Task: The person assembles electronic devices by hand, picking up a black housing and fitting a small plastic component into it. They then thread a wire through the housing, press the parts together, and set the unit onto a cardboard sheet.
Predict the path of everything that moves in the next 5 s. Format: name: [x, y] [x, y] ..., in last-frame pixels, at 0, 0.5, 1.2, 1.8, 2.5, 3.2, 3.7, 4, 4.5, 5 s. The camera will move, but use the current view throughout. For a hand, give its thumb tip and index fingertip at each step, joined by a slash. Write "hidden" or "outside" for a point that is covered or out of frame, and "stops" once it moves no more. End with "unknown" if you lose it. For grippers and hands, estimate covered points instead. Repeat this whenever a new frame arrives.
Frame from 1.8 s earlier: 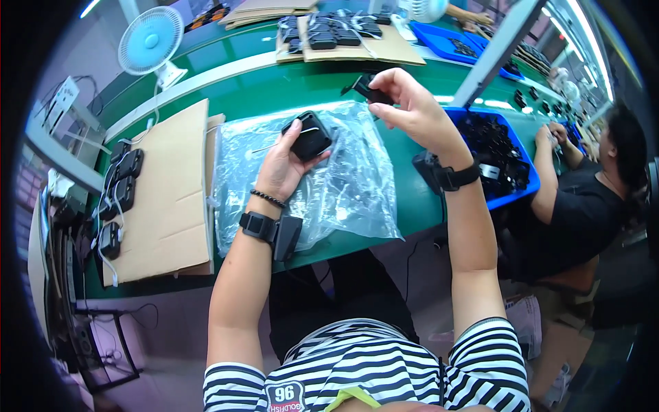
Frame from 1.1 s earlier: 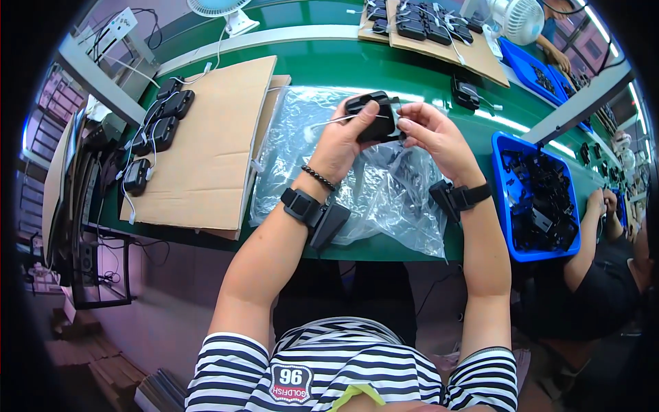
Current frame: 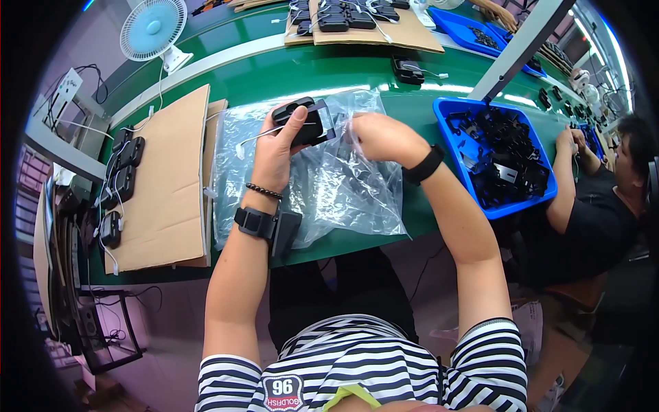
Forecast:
black device housing with white wire: [298, 123] [316, 124] [309, 125] [301, 118] [311, 123] [285, 116] [284, 114] [284, 112] [289, 112] [292, 116]
black plastic bracket: [324, 121] [338, 131] [331, 140] [323, 132] [332, 139] hidden hidden hidden hidden hidden
small black knob screw: hidden [332, 105] hidden hidden hidden [292, 103] [290, 103] [292, 100] [297, 101] [298, 105]
left hand: [302, 108]/[299, 103] [330, 127]/[314, 106] [332, 133]/[313, 109] [326, 122]/[303, 108] [331, 128]/[311, 109] [307, 112]/[282, 105] [308, 110]/[283, 107] [309, 110]/[284, 107] [311, 109]/[285, 106] [316, 115]/[290, 108]
right hand: [356, 142]/[353, 139] [342, 108]/[332, 99] [323, 119]/[327, 109] [315, 112]/[305, 99] [322, 110]/[335, 105] [309, 139]/[291, 113] [309, 126]/[288, 106] [313, 121]/[291, 103] [313, 115]/[295, 95] [309, 117]/[293, 98]

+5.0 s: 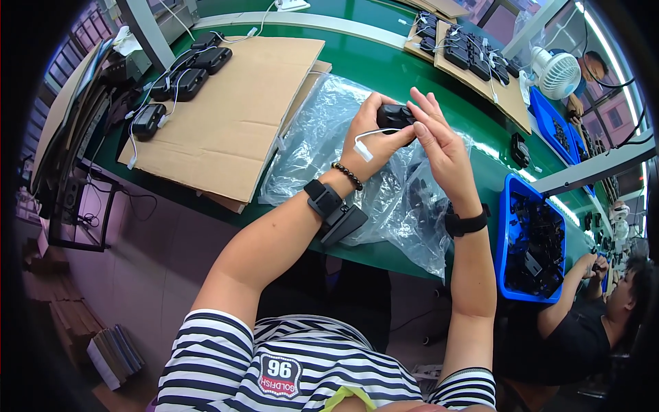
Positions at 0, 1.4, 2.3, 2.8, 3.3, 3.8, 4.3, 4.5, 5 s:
black device housing with white wire: [393, 118] [403, 127] [362, 105] [362, 112] [372, 121] [374, 121] [382, 125] [380, 131] [388, 127]
left hand: [417, 130]/[394, 109] [416, 141]/[401, 117] [380, 113]/[370, 94] [376, 119]/[372, 98] [388, 128]/[383, 109] [388, 130]/[383, 112] [392, 131]/[390, 115] [397, 143]/[395, 120] [401, 143]/[397, 123]
right hand: [415, 130]/[408, 105] [418, 130]/[431, 120] [384, 130]/[383, 112] [391, 125]/[389, 112] [397, 126]/[401, 115] [397, 125]/[415, 124] [400, 130]/[408, 125] [391, 130]/[404, 123] [406, 138]/[411, 127]

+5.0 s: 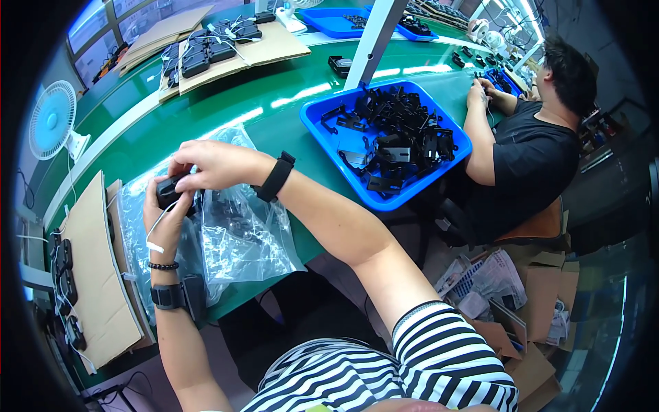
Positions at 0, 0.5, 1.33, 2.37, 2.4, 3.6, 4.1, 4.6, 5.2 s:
black device housing with white wire: [172, 192] [184, 189] [183, 190] [177, 195] [175, 196] [188, 187] [188, 189] [188, 189] [191, 183]
left hand: [190, 191]/[176, 179] [205, 190]/[186, 185] [205, 189]/[185, 181] [195, 195]/[179, 182] [194, 195]/[178, 183] [206, 190]/[189, 180] [207, 189]/[187, 178] [208, 189]/[187, 179] [209, 185]/[190, 173]
right hand: [172, 196]/[176, 178] [183, 187]/[180, 176] [188, 183]/[183, 173] [173, 190]/[181, 174] [174, 189]/[180, 174] [193, 180]/[187, 171] stops

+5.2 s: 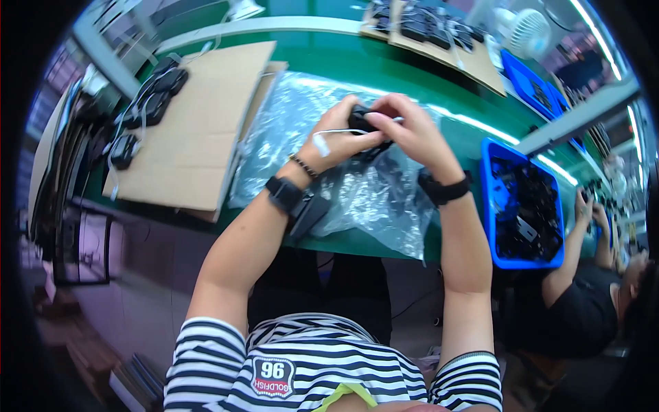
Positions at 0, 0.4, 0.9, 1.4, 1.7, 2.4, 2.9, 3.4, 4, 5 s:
black device housing with white wire: [364, 122] [338, 119] [361, 108] [362, 96] [371, 100] [369, 105] [366, 119] [352, 111] [362, 110] [344, 110]
black plastic bracket: [375, 150] hidden hidden hidden [343, 104] [340, 109] [341, 127] [334, 125] [339, 116] hidden
small black knob screw: hidden hidden hidden hidden hidden hidden [396, 162] [413, 122] [381, 111] hidden
left hand: [381, 136]/[367, 113] [349, 127]/[342, 107] [349, 126]/[349, 98] [336, 83]/[366, 85] [357, 96]/[365, 94] [359, 100]/[363, 94] [350, 104]/[363, 106] [338, 107]/[348, 103] [363, 118]/[355, 104] [349, 116]/[347, 103]
right hand: [369, 118]/[372, 112] [348, 120]/[352, 106] [364, 120]/[368, 97] [376, 110]/[383, 85] [376, 117]/[375, 90] [432, 156]/[429, 140] [394, 171]/[389, 158] [413, 132]/[408, 119] [387, 117]/[383, 103] [373, 127]/[376, 118]

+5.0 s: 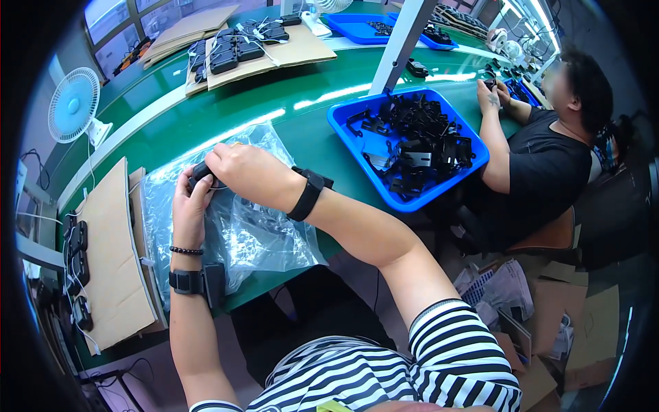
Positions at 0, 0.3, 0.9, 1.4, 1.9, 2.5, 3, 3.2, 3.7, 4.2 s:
black device housing with white wire: [202, 173] [205, 172] [201, 171] [207, 168] [210, 166] [197, 163] [201, 161] [194, 164] stops
small black knob screw: hidden hidden hidden hidden [214, 157] [198, 150] [203, 148] [202, 147] [199, 147] [196, 146]
left hand: [206, 176]/[202, 164] [212, 179]/[207, 162] [206, 179]/[200, 165] [210, 177]/[201, 164] [218, 170]/[208, 158] [195, 163]/[199, 158] stops
right hand: [225, 173]/[222, 166] [216, 168]/[225, 159] [204, 163]/[222, 155] [216, 169]/[223, 154] [207, 164]/[220, 153] [214, 180]/[196, 156] [213, 176]/[198, 145] [212, 190]/[192, 163] [215, 186]/[199, 152] [212, 176]/[200, 151]

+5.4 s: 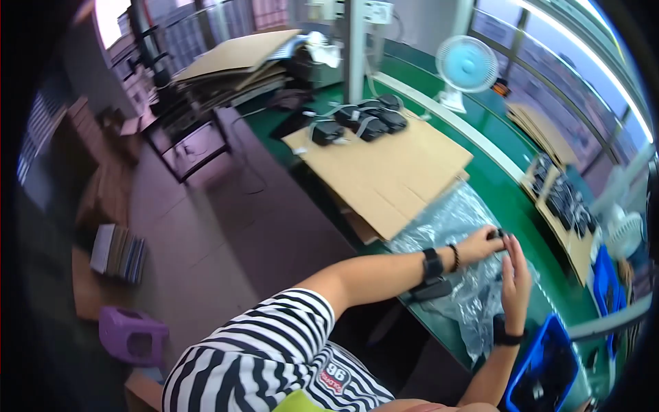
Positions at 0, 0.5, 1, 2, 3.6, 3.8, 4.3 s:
black device housing with white wire: [496, 237] [499, 226] [500, 228] [499, 243] [499, 254] stops
left hand: [505, 243]/[503, 237] [503, 232]/[499, 223] [504, 236]/[499, 228] [497, 250]/[498, 240] stops
right hand: [506, 260]/[512, 238] [515, 253]/[524, 231] [516, 254]/[518, 235] [504, 248]/[507, 238] [504, 252]/[511, 245] stops

